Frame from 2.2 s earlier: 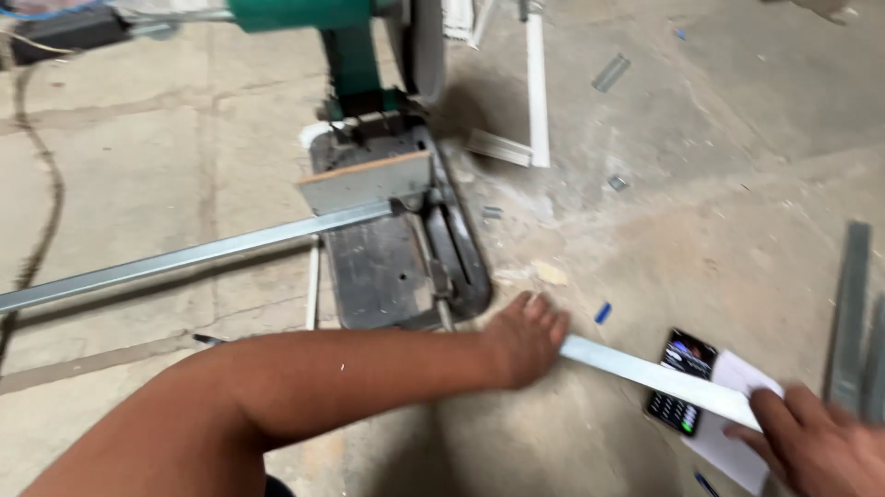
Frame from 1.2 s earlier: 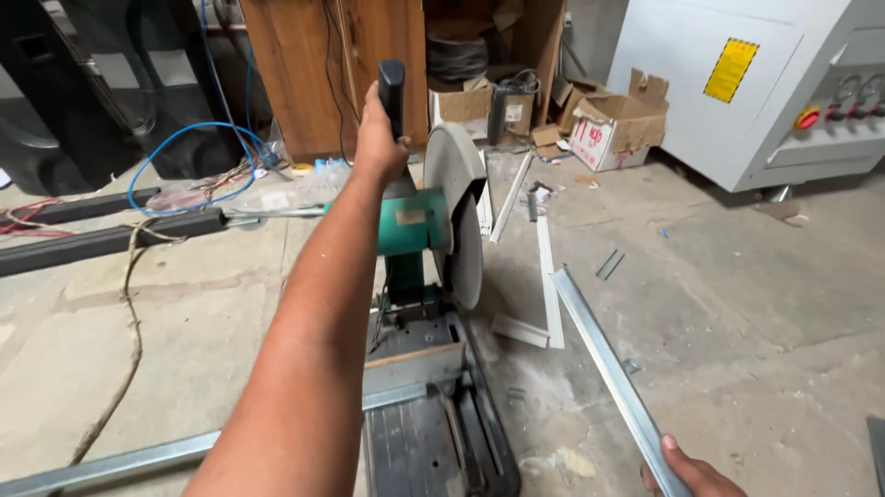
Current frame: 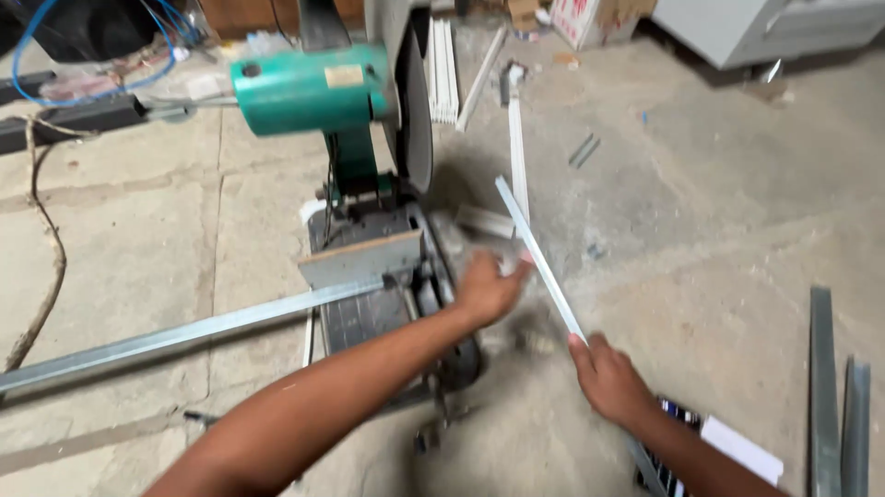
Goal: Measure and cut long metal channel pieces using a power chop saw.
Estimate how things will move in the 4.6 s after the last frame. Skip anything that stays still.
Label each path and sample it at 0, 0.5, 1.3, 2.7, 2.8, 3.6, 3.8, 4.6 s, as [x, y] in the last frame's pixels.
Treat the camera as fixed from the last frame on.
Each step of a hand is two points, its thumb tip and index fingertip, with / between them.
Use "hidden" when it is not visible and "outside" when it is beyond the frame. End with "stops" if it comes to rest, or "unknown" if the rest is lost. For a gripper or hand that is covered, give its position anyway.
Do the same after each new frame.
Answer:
long galvanized metal channel: [588, 356] [611, 411] [664, 392] [669, 392] [659, 389] [645, 352] [651, 353] [646, 337]
left hand: [530, 260]/[495, 262] [539, 248]/[533, 254] [546, 243]/[537, 252] [534, 246]/[548, 247] [531, 243]/[545, 244] [545, 228]/[544, 244] [561, 224]/[550, 244] [567, 224]/[549, 243]
right hand: [574, 342]/[590, 357] [613, 468]/[628, 477] [684, 446]/[707, 432] [669, 430]/[705, 433] [661, 427]/[691, 416] [625, 368]/[635, 366] [625, 374]/[642, 366] [625, 359]/[653, 379]

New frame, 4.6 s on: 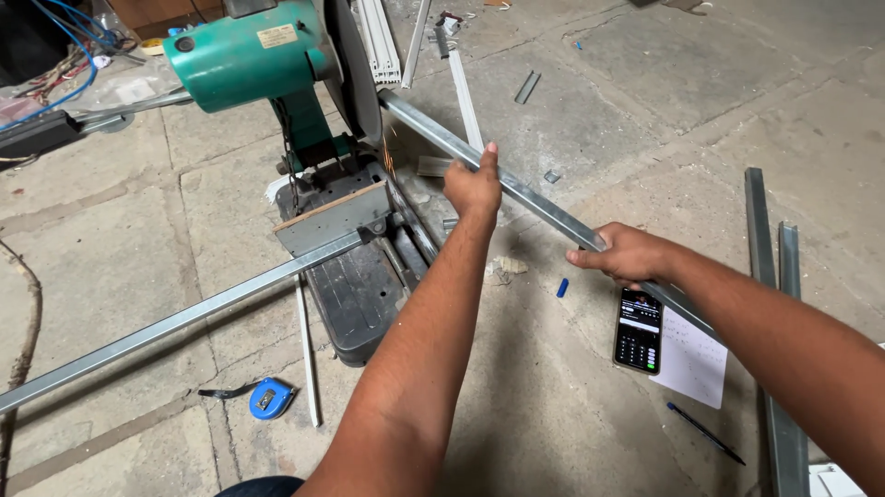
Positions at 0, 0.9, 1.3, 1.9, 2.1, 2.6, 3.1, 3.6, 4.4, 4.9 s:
long galvanized metal channel: [581, 235] [566, 258] [565, 262] [567, 264] [564, 259] [562, 270] [561, 284] [562, 302] [547, 314] [536, 325]
left hand: [495, 146]/[484, 170] [483, 174]/[475, 187] [485, 173]/[473, 185] [488, 181]/[472, 192] [488, 173]/[473, 185] [483, 182]/[464, 189] [497, 207]/[474, 217] [505, 211]/[472, 220] [473, 223]/[482, 214] [452, 224]/[461, 217]
right hand: [566, 258]/[594, 271] [550, 284]/[579, 261] [543, 290]/[571, 268] [546, 288]/[575, 271] [545, 283]/[573, 269] [539, 289]/[567, 266] [547, 308]/[574, 294] [538, 317]/[557, 314] [548, 338]/[556, 311] [530, 353]/[554, 341]

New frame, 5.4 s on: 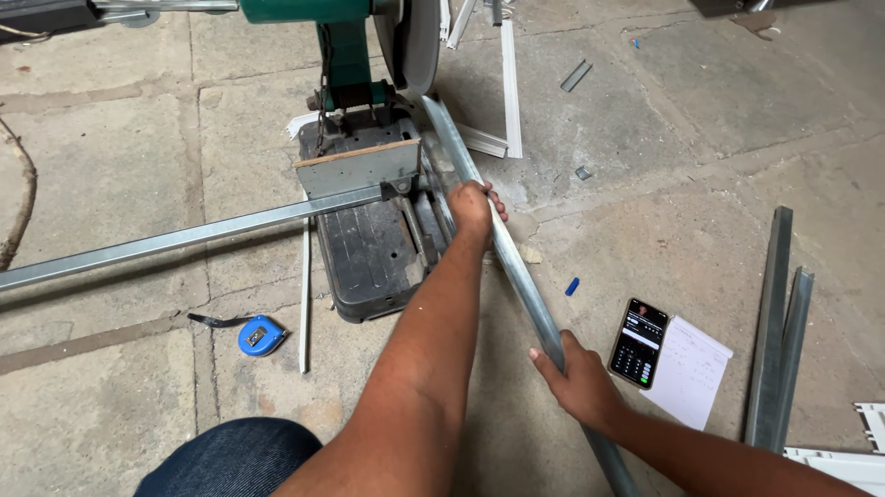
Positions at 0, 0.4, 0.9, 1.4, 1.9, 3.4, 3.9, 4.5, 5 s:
long galvanized metal channel: [542, 324] [543, 320] [547, 320] [583, 352] [651, 427] outside outside outside outside
galvanized metal channel: [767, 338] [767, 338] [767, 338] [767, 338] [767, 338] [819, 440] [816, 425] [734, 343] [734, 343]
shorter galvanized metal channel: [790, 373] [790, 373] [790, 373] [790, 373] [790, 373] [790, 373] [790, 373] [790, 373] outside
left hand: [482, 186]/[487, 187] [480, 185]/[488, 185] [481, 185]/[487, 185] [491, 182]/[504, 204] [577, 208]/[593, 243] outside [747, 380]/[729, 382] [661, 459]/[639, 413] outside
right hand: [531, 352]/[554, 364] [533, 351]/[557, 364] [536, 347]/[557, 358] [560, 343]/[570, 356] [649, 490]/[666, 480] outside outside outside outside

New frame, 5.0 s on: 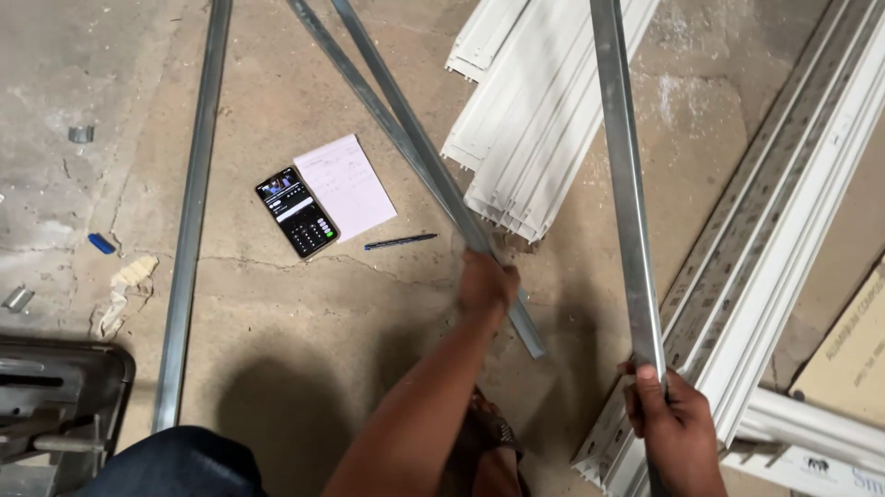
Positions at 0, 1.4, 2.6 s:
long galvanized metal channel: [633, 248] [531, 305] [330, 373]
shorter galvanized metal channel: [422, 145] [390, 173] [390, 173]
left hand: [505, 264]/[470, 255] [389, 349]/[377, 300] [264, 413]/[251, 416]
right hand: [644, 366]/[620, 374] [715, 306]/[750, 275] [495, 338]/[505, 317]

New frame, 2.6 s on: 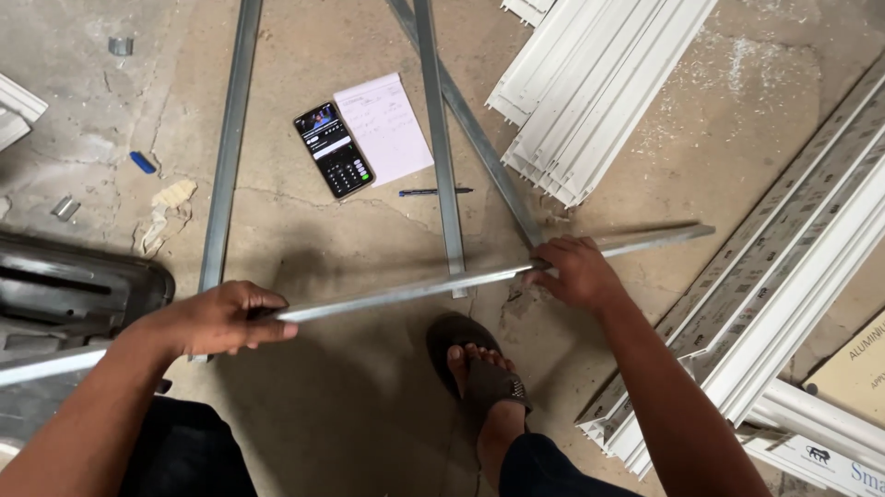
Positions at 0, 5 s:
long galvanized metal channel: [359, 301] [255, 440]
right hand: [526, 284]/[537, 266] [393, 267]/[371, 247]

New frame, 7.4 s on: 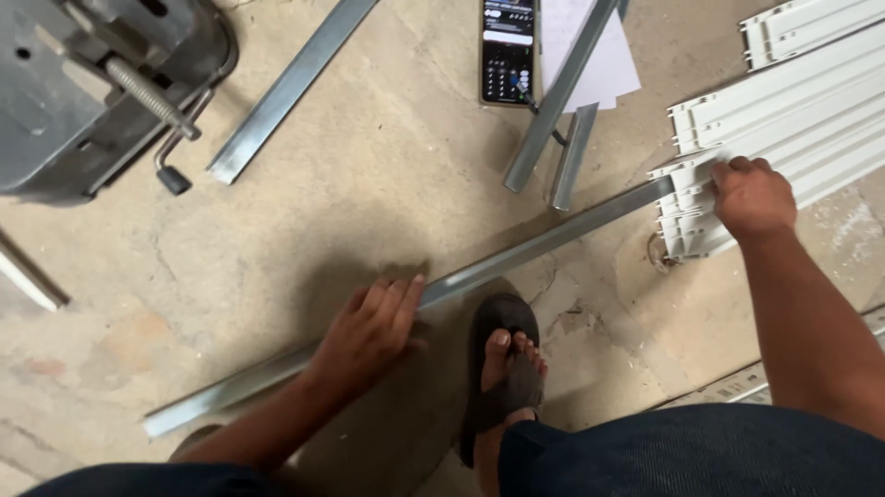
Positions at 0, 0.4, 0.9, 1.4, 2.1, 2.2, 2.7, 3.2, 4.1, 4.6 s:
long galvanized metal channel: [463, 280] [458, 275] [497, 256] [568, 224] [621, 198] [624, 197] [634, 190] [638, 188] [663, 181] hidden
galvanized metal channel: [304, 72] [304, 72] [304, 72] [304, 72] [304, 72] [304, 72] [304, 72] [304, 72] [318, 2] outside
left hand: [402, 326]/[395, 289] [329, 336]/[324, 324] [366, 320]/[349, 272] [286, 303]/[284, 257] [325, 233]/[305, 208] [326, 231]/[310, 203] [340, 228]/[337, 191] [336, 213]/[309, 191] [297, 127]/[281, 72] [304, 118]/[265, 57]
right hand: [712, 183]/[716, 174] [709, 182]/[703, 169] [631, 211]/[622, 184] [410, 308]/[398, 291] [516, 268]/[500, 257] [534, 257]/[511, 249] [614, 221]/[671, 195] [609, 218]/[649, 194] [660, 188]/[713, 181] [664, 188]/[700, 182]

